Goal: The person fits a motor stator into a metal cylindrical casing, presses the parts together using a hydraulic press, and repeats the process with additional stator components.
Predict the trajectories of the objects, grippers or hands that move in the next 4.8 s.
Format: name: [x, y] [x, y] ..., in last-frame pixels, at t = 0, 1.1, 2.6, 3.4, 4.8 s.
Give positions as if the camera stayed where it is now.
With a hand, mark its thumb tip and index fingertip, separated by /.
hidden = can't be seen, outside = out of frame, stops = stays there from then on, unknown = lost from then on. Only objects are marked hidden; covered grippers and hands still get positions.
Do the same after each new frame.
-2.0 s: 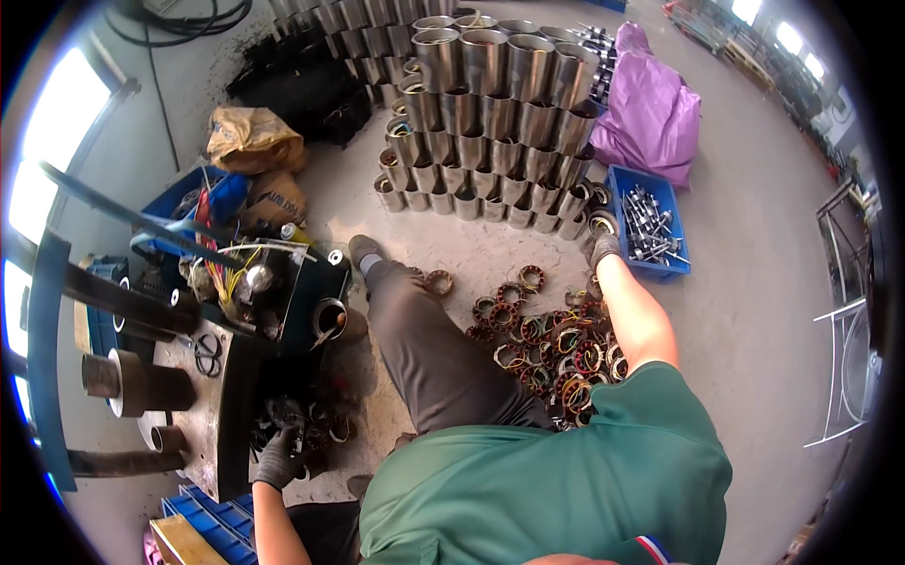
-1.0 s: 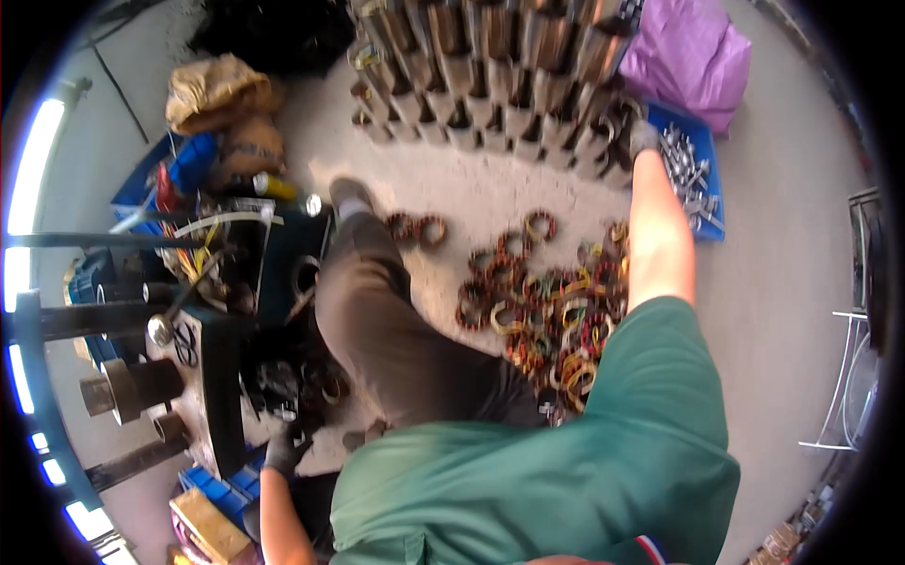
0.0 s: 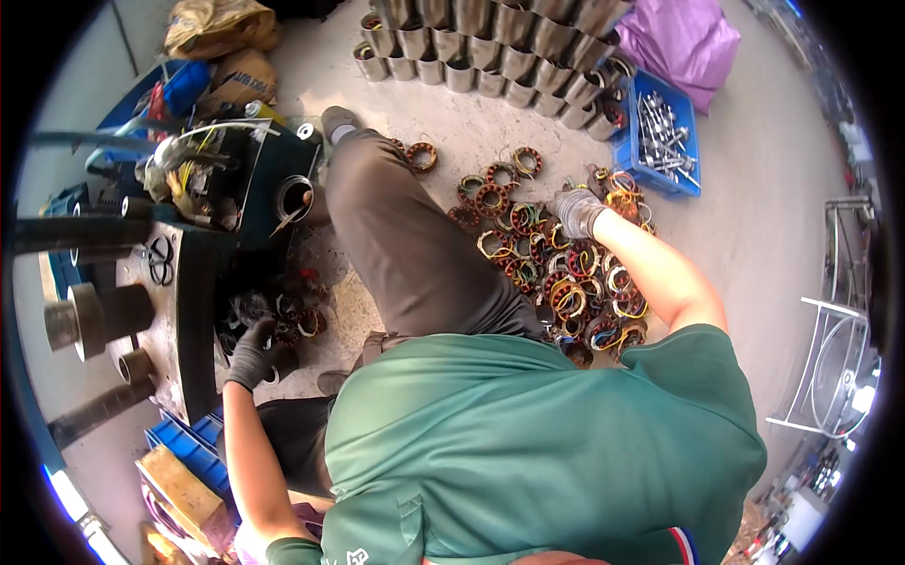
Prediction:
wound motor stator with wires: [564, 206] [181, 335] [110, 355] [45, 332] [47, 335]
left hand: [282, 347]/[275, 322] [227, 319]/[163, 324] [147, 332]/[114, 332] [56, 319]/[44, 330] [64, 323]/[46, 329]
right hand: [572, 225]/[560, 210] [191, 315]/[174, 289] [201, 289]/[194, 276] [209, 329]/[204, 318] [224, 326]/[216, 314]

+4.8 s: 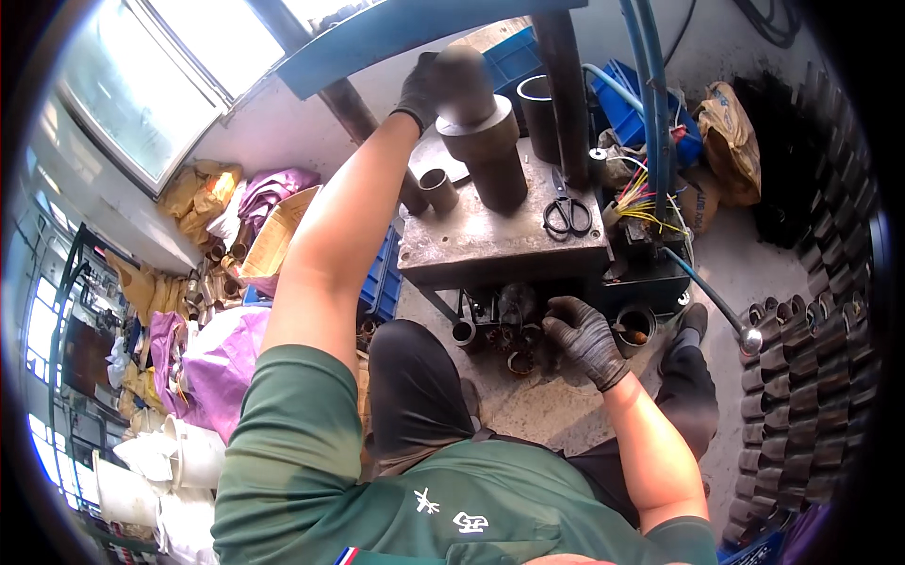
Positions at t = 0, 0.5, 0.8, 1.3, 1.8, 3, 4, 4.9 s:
wound motor stator with wires: [460, 68] [475, 78] [475, 78] [475, 78] [475, 78] [475, 78] hidden hidden
steel cylindrical casing: hidden hidden hidden hidden [404, 368] [416, 56] [458, 37] [473, 40]
blue press lever with ball knob: [708, 292] [708, 292] [706, 289] [735, 270] [722, 216] hidden [724, 253] [706, 274]
left hand: [470, 88]/[454, 59] [419, 331]/[403, 313] [415, 435]/[398, 421] [407, 445]/[384, 436] [402, 374]/[396, 375] [418, 40]/[411, 44] [473, 28]/[435, 26] [506, 84]/[478, 75]
right hand: [551, 323]/[553, 304] [596, 353]/[592, 324] [735, 340]/[745, 296] [784, 289]/[800, 265] [743, 170]/[782, 133] [724, 190]/[770, 153] [764, 189]/[764, 170] [731, 289]/[721, 262]

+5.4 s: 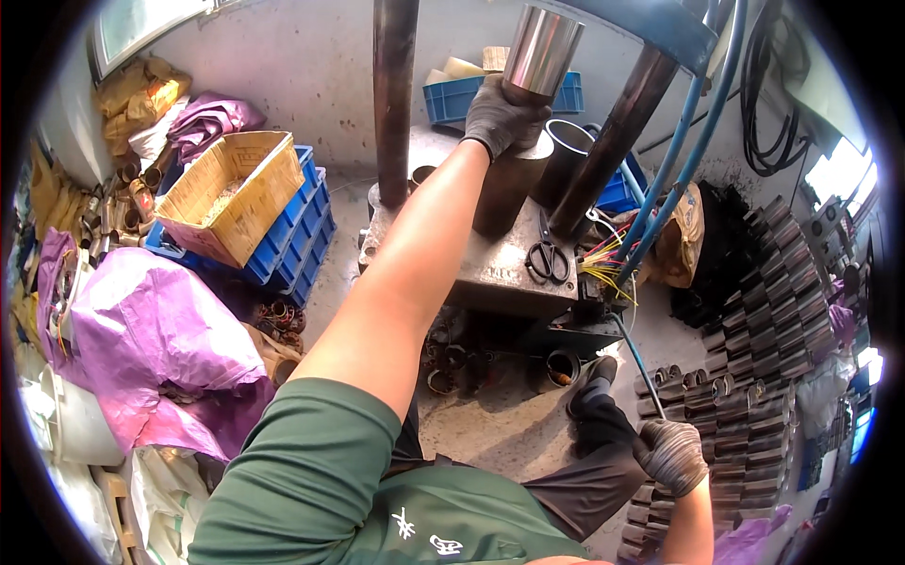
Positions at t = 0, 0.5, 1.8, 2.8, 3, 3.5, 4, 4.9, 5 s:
steel cylindrical casing: [542, 54] [545, 53] [541, 57] [536, 76] [536, 78] [540, 80] [532, 83] [532, 91] [531, 92]
blue press lever with ball knob: [642, 370] [634, 377] [668, 320] [633, 370] [634, 370] [636, 371] [639, 361] stops
left hand: [551, 113]/[516, 84] [550, 112]/[518, 84] [546, 111]/[513, 68] [554, 114]/[519, 78] [555, 113]/[519, 79] [558, 115]/[522, 87] [547, 115]/[516, 94] [553, 123]/[521, 103] [554, 118]/[521, 101]
right hand: [634, 444]/[646, 444] [624, 447]/[635, 450] [722, 295]/[722, 276] [634, 438]/[642, 440] [635, 438]/[643, 440] [637, 436]/[645, 441] [651, 431]/[653, 412] [661, 427]/[657, 416] [661, 429]/[655, 417]

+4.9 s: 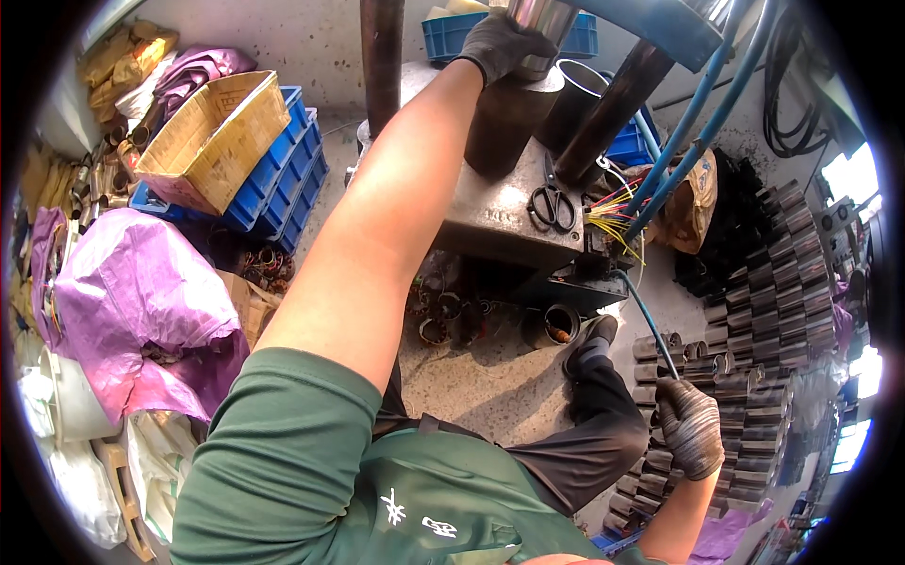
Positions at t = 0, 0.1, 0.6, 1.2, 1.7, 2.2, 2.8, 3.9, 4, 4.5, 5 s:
steel cylindrical casing: [540, 24] [538, 24] [541, 26] [539, 26] [539, 27] [534, 24] [531, 15] [465, 156] [469, 157] [445, 148] [389, 119]
short steel press sleeve: [532, 68] [532, 68] [532, 68] [532, 68] [532, 68] [532, 68] [532, 68] [507, 211] [510, 213] [498, 210] [569, 83]
blue press lever with ball knob: [653, 328] [652, 330] [654, 332] [654, 326] [654, 323] [659, 315] [695, 251] [699, 354] stops
left hand: [563, 58]/[527, 36] [564, 52]/[527, 34] [560, 58]/[539, 45] [557, 56]/[538, 44] [551, 52]/[529, 44] [549, 51]/[512, 28] [548, 48]/[505, 10] [475, 156]/[487, 136] [478, 161]/[488, 139] [453, 138]/[450, 121] [395, 115]/[417, 98]
right hand: [663, 403]/[659, 389] [662, 404]/[657, 390] [664, 405]/[656, 390] [671, 398]/[664, 380] [666, 403]/[661, 385] [697, 367]/[693, 349] [745, 163]/[765, 168] [584, 320]/[616, 259] [511, 256]/[556, 190] [487, 225]/[516, 183] [559, 118]/[577, 92]

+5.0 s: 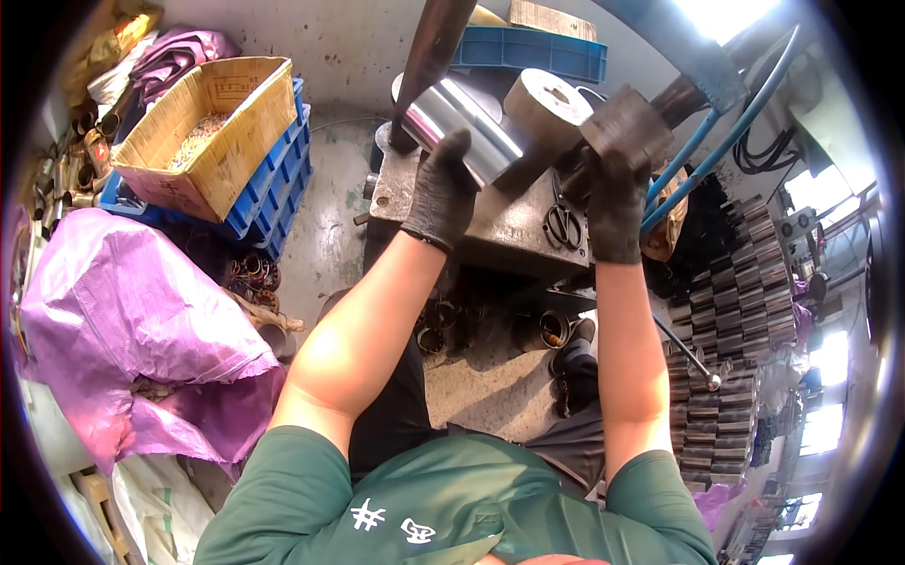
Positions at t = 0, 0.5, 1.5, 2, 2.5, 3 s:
steel cylindrical casing: [461, 133] [513, 152] [651, 394] [614, 516] [608, 495] [625, 507]
short steel press sleeve: [626, 130] [590, 85] [632, 115] stops
left hand: [473, 132]/[476, 112] [539, 174]/[503, 122] [503, 327]/[526, 309] [473, 352]/[481, 338] [433, 340]/[441, 323] [440, 342]/[452, 329]
right hand: [621, 164]/[627, 137] [565, 102]/[599, 96] [647, 401]/[640, 404] [613, 511]/[613, 509] [610, 504]/[607, 501] [606, 499]/[599, 502]

